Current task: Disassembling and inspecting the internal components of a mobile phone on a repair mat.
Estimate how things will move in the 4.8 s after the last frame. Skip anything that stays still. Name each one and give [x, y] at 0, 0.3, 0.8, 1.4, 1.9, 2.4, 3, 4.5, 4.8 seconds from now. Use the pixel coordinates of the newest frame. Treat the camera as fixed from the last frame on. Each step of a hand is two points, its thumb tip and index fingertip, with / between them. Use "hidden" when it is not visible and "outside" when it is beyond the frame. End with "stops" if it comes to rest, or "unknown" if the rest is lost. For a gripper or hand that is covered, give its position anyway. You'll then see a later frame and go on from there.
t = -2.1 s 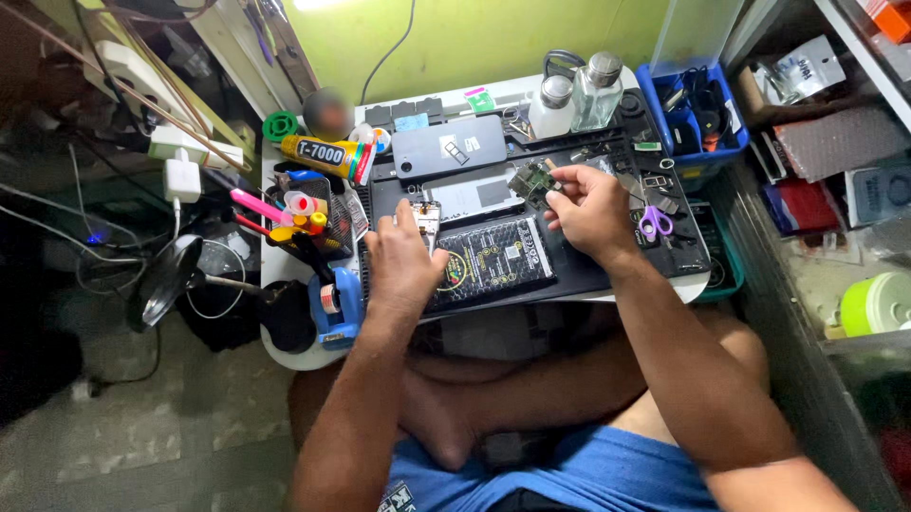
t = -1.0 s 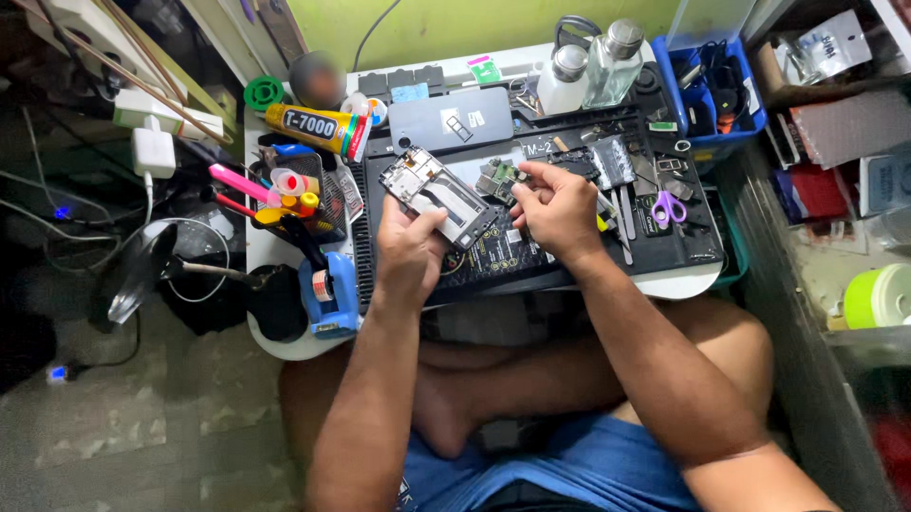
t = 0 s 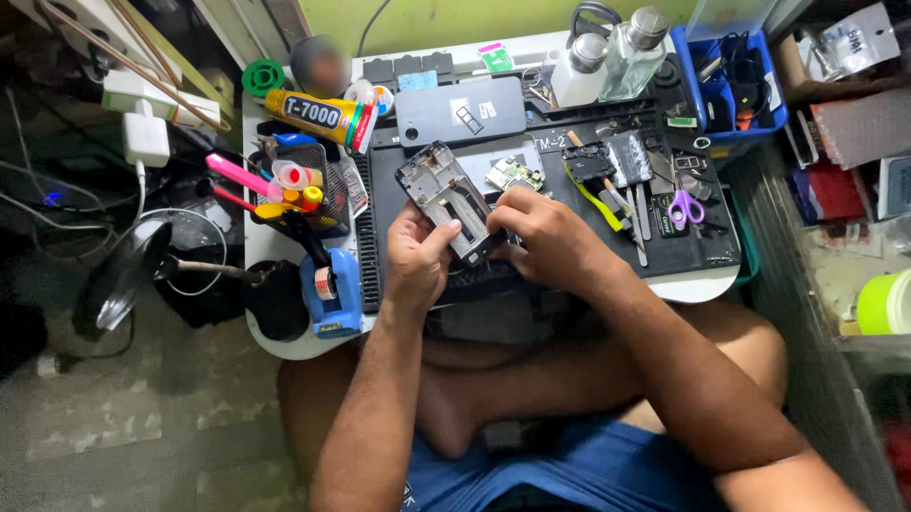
opened phone frame with screen: [450, 202] [448, 201] [454, 199] [431, 207] [440, 210] [444, 213] [452, 217] [440, 213] [441, 212]
left hand: [462, 217]/[442, 190] [463, 215]/[447, 192] [457, 205]/[440, 167] [447, 207]/[458, 179] [445, 211]/[447, 171] [439, 204]/[475, 198] [451, 207]/[485, 208] [455, 211]/[449, 174] [454, 210]/[457, 179]
right hand: [494, 251]/[495, 232] [497, 251]/[500, 235] [490, 253]/[495, 234] [488, 254]/[499, 228] [489, 254]/[497, 235] [487, 257]/[491, 246] [491, 270]/[503, 257] [492, 247]/[499, 238] [496, 244]/[499, 241]

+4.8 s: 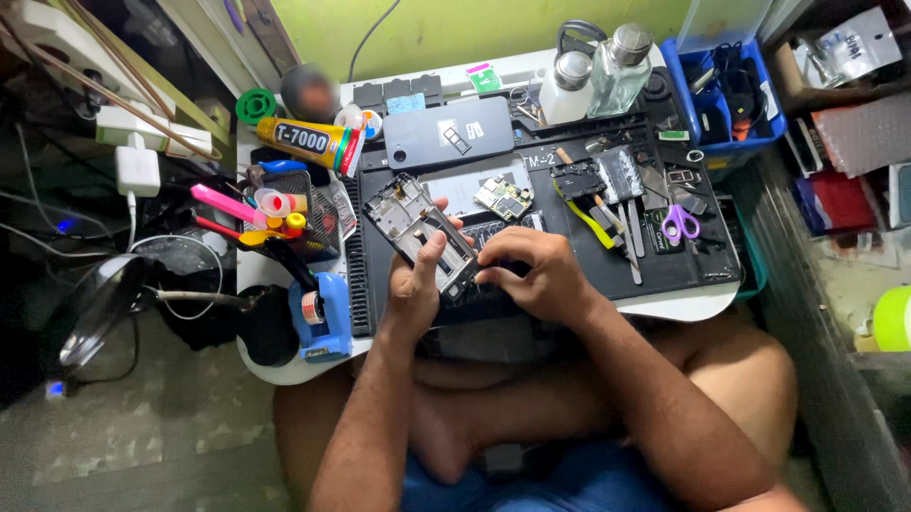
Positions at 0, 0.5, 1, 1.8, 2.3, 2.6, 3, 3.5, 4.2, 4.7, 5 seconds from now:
curved metal tweezers: [635, 228] hidden hidden [641, 200] [530, 236] [495, 265] [473, 285] [475, 286] [497, 261] stops
left hand: [435, 235]/[440, 202] [443, 234]/[443, 202] [446, 237]/[445, 203] [447, 238]/[446, 204] [432, 235]/[444, 204] [420, 233]/[456, 224] [426, 233]/[451, 227] [424, 234]/[452, 230] [395, 222]/[458, 221] [416, 227]/[448, 223] [421, 230]/[443, 224]
right hand: [478, 268]/[480, 265] [624, 203]/[613, 198] [617, 219]/[626, 204] [649, 216]/[653, 206] [546, 246]/[526, 233] [500, 269]/[489, 263] [481, 288]/[468, 284] [487, 286]/[474, 283] [509, 260]/[501, 261] [505, 267]/[497, 265] [501, 263]/[494, 270]

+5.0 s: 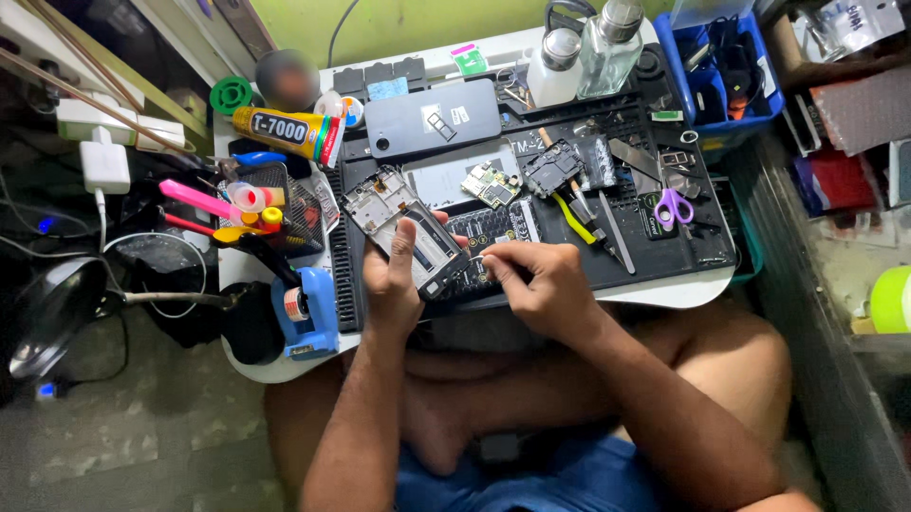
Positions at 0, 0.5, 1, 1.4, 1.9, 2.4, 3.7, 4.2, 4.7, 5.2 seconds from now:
curved metal tweezers: [477, 257] [477, 259] [476, 256] [505, 256] [498, 268] [491, 277] [500, 247] [509, 244] [636, 214] [636, 214]
left hand: [403, 223]/[427, 215] [399, 217]/[441, 219] [414, 220]/[446, 216] [445, 237]/[419, 210] [445, 243]/[422, 224] [448, 243]/[423, 229] [459, 238]/[432, 224] [458, 232]/[424, 215] [448, 227]/[396, 197] [409, 221]/[397, 197]
right hand: [487, 256]/[480, 262] [486, 255]/[477, 261] [488, 253]/[478, 260] [484, 263]/[486, 255] [475, 270]/[480, 262] [471, 270]/[476, 260] [484, 256]/[493, 247] [490, 248]/[496, 234] [547, 228]/[544, 210] [502, 273]/[502, 268]

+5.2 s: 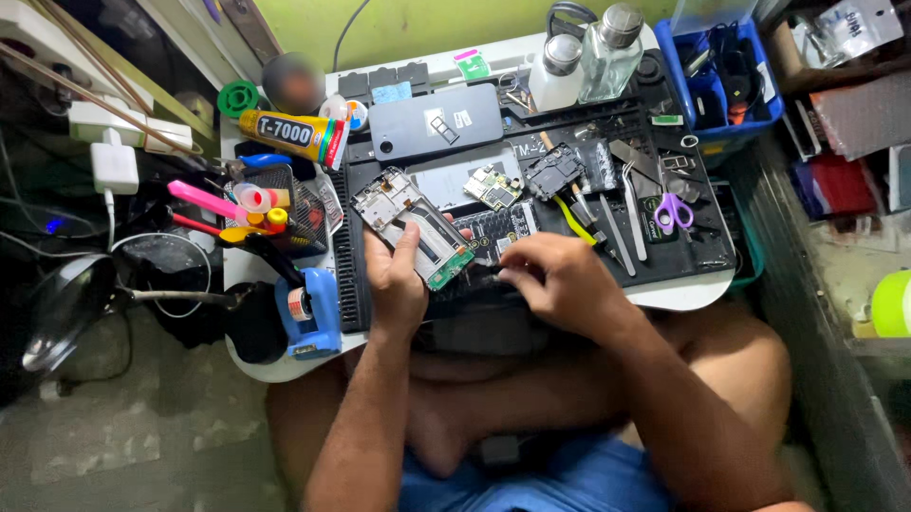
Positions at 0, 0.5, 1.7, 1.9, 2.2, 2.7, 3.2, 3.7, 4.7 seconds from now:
left hand: [410, 222]/[398, 198] [433, 228]/[407, 197] [460, 263]/[385, 185] [458, 253]/[390, 185] stops
right hand: [502, 273]/[501, 268] [479, 255]/[474, 232] [476, 262]/[471, 239] [474, 266]/[471, 234] [470, 261]/[470, 238] [468, 265]/[469, 224] stops

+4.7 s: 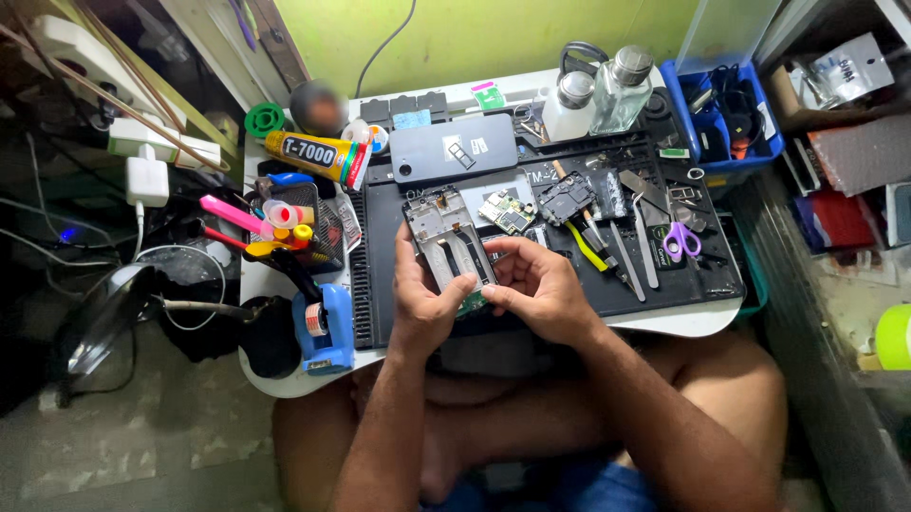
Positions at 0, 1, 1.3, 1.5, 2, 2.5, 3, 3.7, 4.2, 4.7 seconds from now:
right hand: [485, 291]/[484, 249] [484, 291]/[483, 248] [485, 291]/[484, 247] [485, 290]/[484, 248] [484, 292]/[483, 248] [484, 292]/[483, 248] [485, 292]/[484, 247] [484, 293]/[483, 250] [527, 247]/[483, 245] [522, 286]/[485, 249]

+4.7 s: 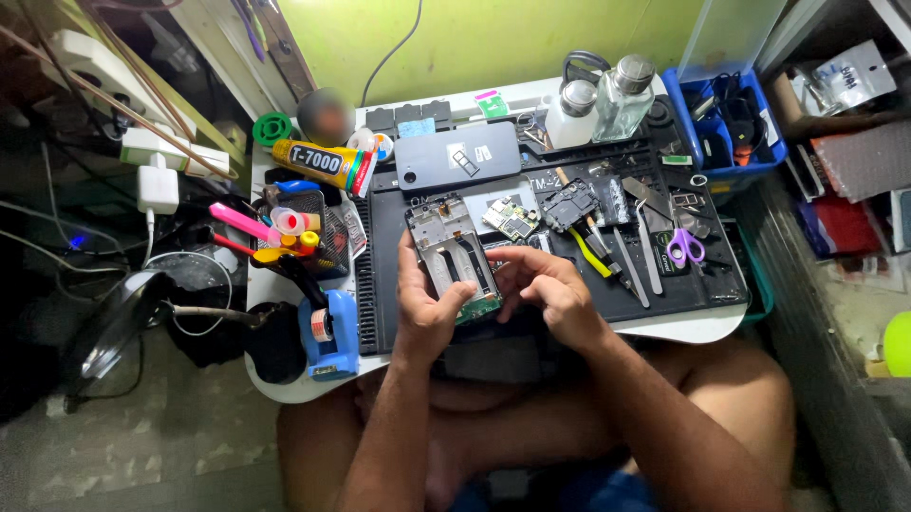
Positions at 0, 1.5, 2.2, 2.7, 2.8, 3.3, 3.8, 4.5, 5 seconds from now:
right hand: [526, 293]/[489, 255] [524, 255]/[489, 253] [510, 270]/[489, 256] [498, 282]/[485, 257] stops

